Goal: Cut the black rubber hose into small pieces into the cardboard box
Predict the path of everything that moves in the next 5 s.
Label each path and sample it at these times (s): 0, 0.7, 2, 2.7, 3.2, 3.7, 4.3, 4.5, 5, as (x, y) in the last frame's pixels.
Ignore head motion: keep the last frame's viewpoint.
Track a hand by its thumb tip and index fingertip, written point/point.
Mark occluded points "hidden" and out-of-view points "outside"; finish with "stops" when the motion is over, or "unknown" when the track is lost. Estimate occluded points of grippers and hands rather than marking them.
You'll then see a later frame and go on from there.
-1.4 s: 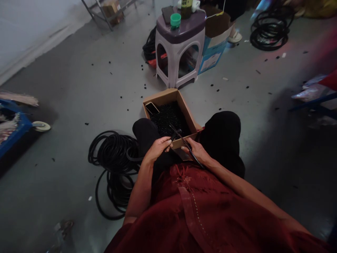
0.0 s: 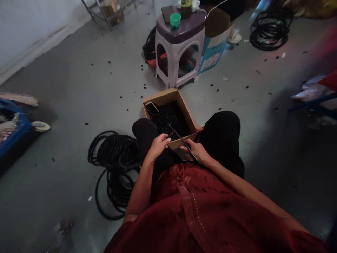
large black scissors: (185, 143) (195, 131) (195, 98) (195, 97) (196, 96) (195, 93) (197, 95) (203, 92) (219, 83)
long black rubber hose: (167, 138) (183, 144) (195, 109) (196, 107) (197, 105) (196, 104) (195, 110) (199, 108) (208, 100)
handful of black rubber pieces: hidden hidden hidden (175, 127) (176, 118) (174, 109) (173, 91) (180, 81) (198, 64)
left hand: (170, 139)/(170, 137) (187, 147)/(189, 142) (168, 119)/(163, 116) (178, 127)/(177, 126) (172, 113)/(176, 113) (168, 106)/(174, 105) (169, 88)/(173, 84) (175, 78)/(180, 75) (195, 60)/(201, 57)
right hand: (182, 148)/(183, 145) (186, 138)/(189, 133) (189, 99)/(190, 101) unknown

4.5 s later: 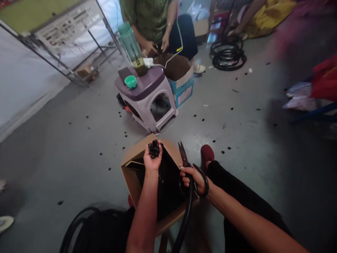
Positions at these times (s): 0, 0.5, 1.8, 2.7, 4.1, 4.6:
large black scissors: (187, 167) (205, 154) (204, 156) (195, 155) stops
long black rubber hose: (189, 207) (200, 192) (203, 193) (193, 190) (195, 188) (195, 191)
handful of black rubber pieces: (154, 149) (170, 123) (171, 119) (172, 122) (174, 107) (175, 102)
left hand: (147, 145)/(151, 143) (165, 120)/(171, 116) (165, 115)/(170, 113) (166, 118)/(170, 116) (168, 102)/(173, 100) (167, 100)/(172, 97)
right hand: (179, 168)/(181, 167) (196, 154)/(197, 154) (197, 154)/(196, 153) (187, 154)/(188, 154) (188, 156)/(188, 156) (188, 157)/(189, 157)

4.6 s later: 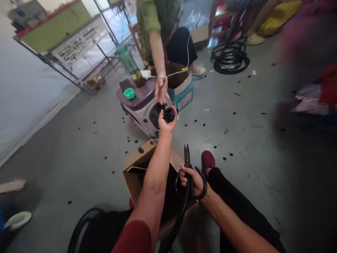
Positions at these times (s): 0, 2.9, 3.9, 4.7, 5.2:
large black scissors: (188, 167) (184, 150) (153, 181) (154, 173) (156, 173)
long black rubber hose: (184, 204) hidden (154, 249) stops
handful of black rubber pieces: (168, 115) (163, 169) (142, 195) (145, 187) (145, 187)
left hand: (162, 113)/(166, 110) (160, 165)/(162, 163) (146, 185)/(148, 185) (147, 178)/(152, 178) (148, 179)/(153, 177)
right hand: (179, 169)/(182, 169) (183, 153)/(184, 152) (146, 193)/(149, 182) (151, 186)/(151, 176) (153, 184)/(152, 174)

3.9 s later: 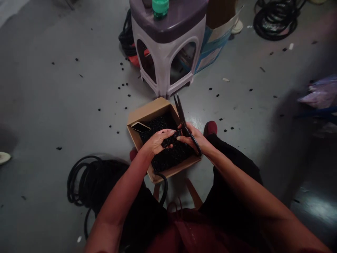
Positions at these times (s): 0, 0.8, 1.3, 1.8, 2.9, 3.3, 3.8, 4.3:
large black scissors: (186, 128) (183, 122) stops
handful of black rubber pieces: (168, 141) (172, 134) (170, 135) (171, 135) (171, 136) stops
left hand: (175, 132)/(174, 133) (178, 125)/(178, 128) stops
right hand: (177, 139)/(179, 130) (179, 134)/(178, 125) (181, 133)/(178, 124) (178, 132)/(178, 127) (177, 132)/(178, 125) (177, 132)/(178, 126) (178, 131)/(178, 127) (180, 130)/(178, 128)

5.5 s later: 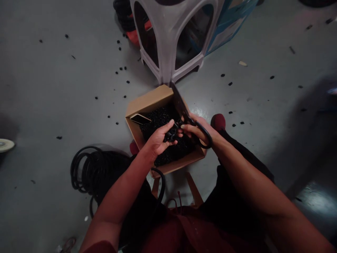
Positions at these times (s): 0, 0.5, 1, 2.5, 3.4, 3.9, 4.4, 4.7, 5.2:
large black scissors: (188, 119) (192, 118) (187, 121) (184, 125) (194, 117) (188, 122) (192, 120) (196, 119) (201, 120)
long black rubber hose: (163, 183) (163, 183) (163, 183) (163, 183) (163, 183) (163, 183) (163, 183) (163, 183) (163, 194)
left hand: (173, 121)/(179, 126) (159, 120)/(171, 124) (166, 129)/(171, 124) (182, 133)/(181, 138) (173, 144)/(176, 131) (174, 136)/(172, 133) (191, 171)/(185, 168) (176, 163)/(175, 164) (174, 190)/(171, 180)
right hand: (181, 127)/(183, 123) (184, 122)/(186, 120) (178, 127)/(181, 124) (181, 135)/(180, 132) (186, 127)/(188, 124) (183, 130)/(187, 127) (184, 127)/(187, 125) (188, 125)/(189, 123) (193, 126)/(194, 124)

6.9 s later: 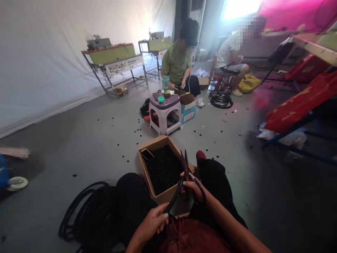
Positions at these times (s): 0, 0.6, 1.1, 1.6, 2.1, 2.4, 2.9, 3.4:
large black scissors: (187, 176) (190, 185) (193, 185) (185, 184) (179, 184) (180, 185) (181, 192) (182, 192)
long black rubber hose: (174, 199) (190, 195) (196, 196) (181, 197) (163, 190) (165, 189) (167, 188) (172, 187)
left hand: (169, 213)/(171, 202) (176, 196)/(179, 191) (179, 195)/(182, 191) (172, 199)/(174, 194) (164, 186)/(165, 181) (166, 187)/(167, 182) (168, 185)/(168, 180) (170, 186)/(170, 181)
right hand: (183, 182)/(182, 175) (185, 191)/(185, 187) (190, 188)/(187, 186) unknown

